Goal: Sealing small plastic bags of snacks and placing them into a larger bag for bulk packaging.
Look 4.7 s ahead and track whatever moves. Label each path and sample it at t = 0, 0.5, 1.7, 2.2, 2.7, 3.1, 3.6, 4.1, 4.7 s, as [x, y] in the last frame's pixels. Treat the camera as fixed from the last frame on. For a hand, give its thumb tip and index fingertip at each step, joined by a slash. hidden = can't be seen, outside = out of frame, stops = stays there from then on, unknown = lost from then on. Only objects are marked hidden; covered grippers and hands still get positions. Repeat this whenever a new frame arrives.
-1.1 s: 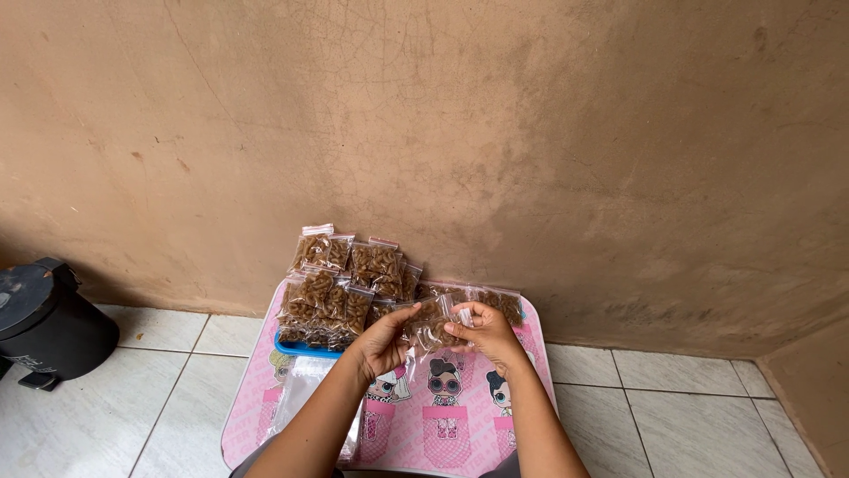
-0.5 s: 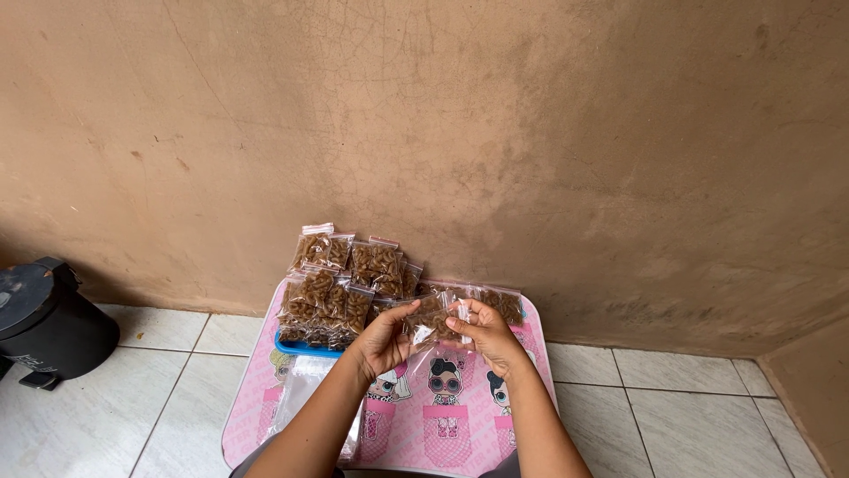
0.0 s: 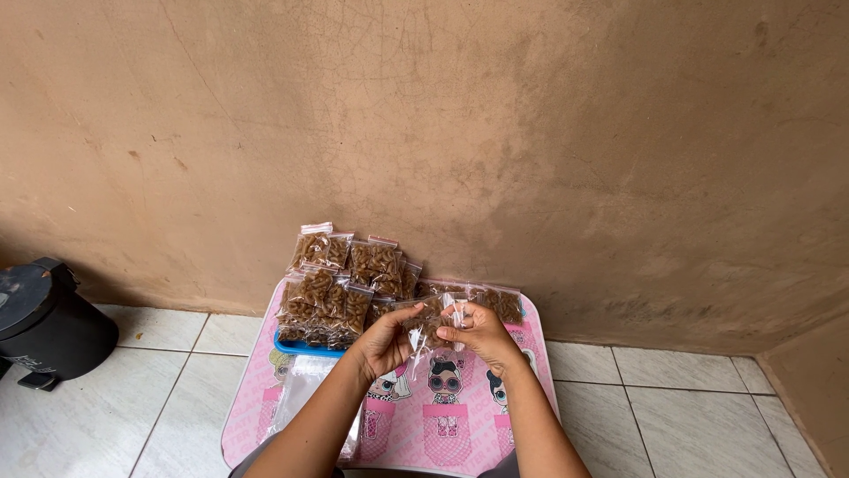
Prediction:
small brown snack packet: [428, 319] [425, 312] [416, 307] stops
left hand: [426, 302]/[432, 309] [436, 322]/[433, 310] [423, 317]/[420, 312] [422, 315]/[419, 308] [425, 310]/[421, 304] [425, 314]/[421, 307] [430, 333]/[425, 309] [422, 316]/[422, 308] [412, 303]/[420, 307]

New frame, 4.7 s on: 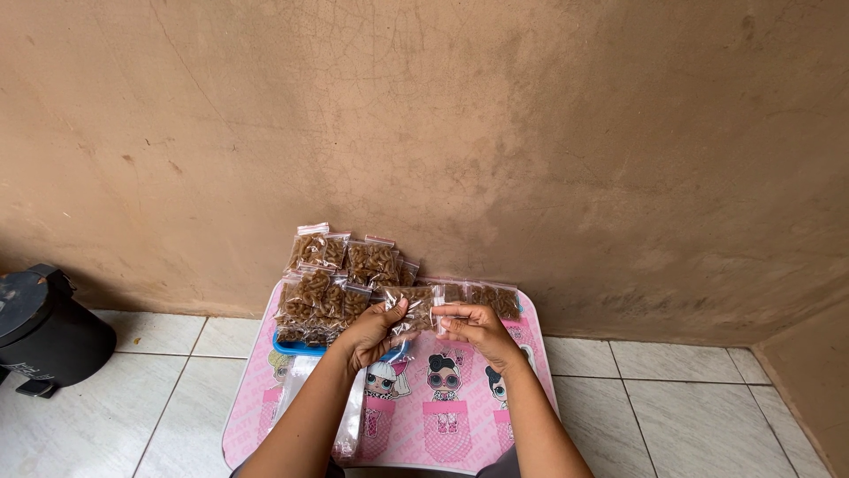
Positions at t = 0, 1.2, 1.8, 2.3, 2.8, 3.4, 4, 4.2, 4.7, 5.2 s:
larger clear plastic bag: [414, 321] [400, 302] [365, 284] [364, 283] [379, 290] [404, 301] [412, 306] stops
small brown snack packet: [410, 307] [389, 291] [347, 273] [348, 274] [372, 280] [397, 295] [404, 295] stops
small brown snack packet: hidden hidden [389, 317] [399, 319] [484, 288] [479, 289] [444, 305] [441, 310] stops
left hand: [410, 300]/[417, 304] [391, 284]/[393, 287] [324, 258]/[337, 265] [325, 257]/[338, 265] [345, 257]/[370, 273] [374, 269]/[403, 284] [385, 270]/[413, 288] [384, 270]/[411, 286] [387, 277]/[412, 290] [414, 323]/[412, 299]
right hand: [440, 320]/[432, 311] [462, 298]/[456, 295] [389, 330]/[397, 320] [396, 319]/[401, 320] [470, 295]/[488, 272] [480, 282]/[493, 281] [454, 301]/[453, 281] [444, 313]/[449, 288] [455, 304]/[443, 292] [438, 322]/[443, 294]

